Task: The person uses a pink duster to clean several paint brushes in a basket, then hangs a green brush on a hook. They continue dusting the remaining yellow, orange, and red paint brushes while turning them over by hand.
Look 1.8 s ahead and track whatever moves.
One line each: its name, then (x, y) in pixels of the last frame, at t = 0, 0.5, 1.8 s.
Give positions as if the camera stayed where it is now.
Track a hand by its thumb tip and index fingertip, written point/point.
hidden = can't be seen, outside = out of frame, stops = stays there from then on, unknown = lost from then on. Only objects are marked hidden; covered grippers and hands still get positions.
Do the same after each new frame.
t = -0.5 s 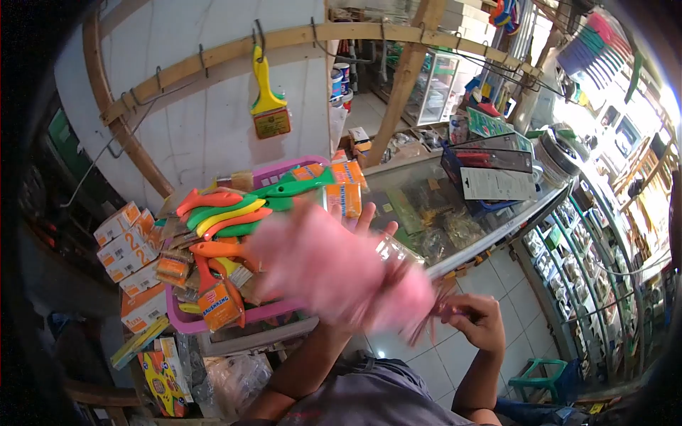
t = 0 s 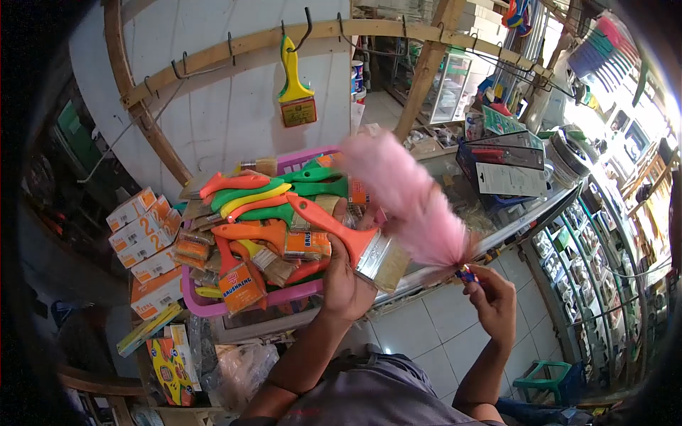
pink feather duster: (407, 202) (357, 317) (345, 267)
wide orange-handled paint brush: (360, 247) (361, 241) (374, 241)
left hand: (330, 232)/(345, 200) (312, 233)/(333, 198) (312, 233)/(336, 199)
right hand: (461, 294)/(462, 278) (456, 313)/(454, 298) (444, 324)/(444, 302)

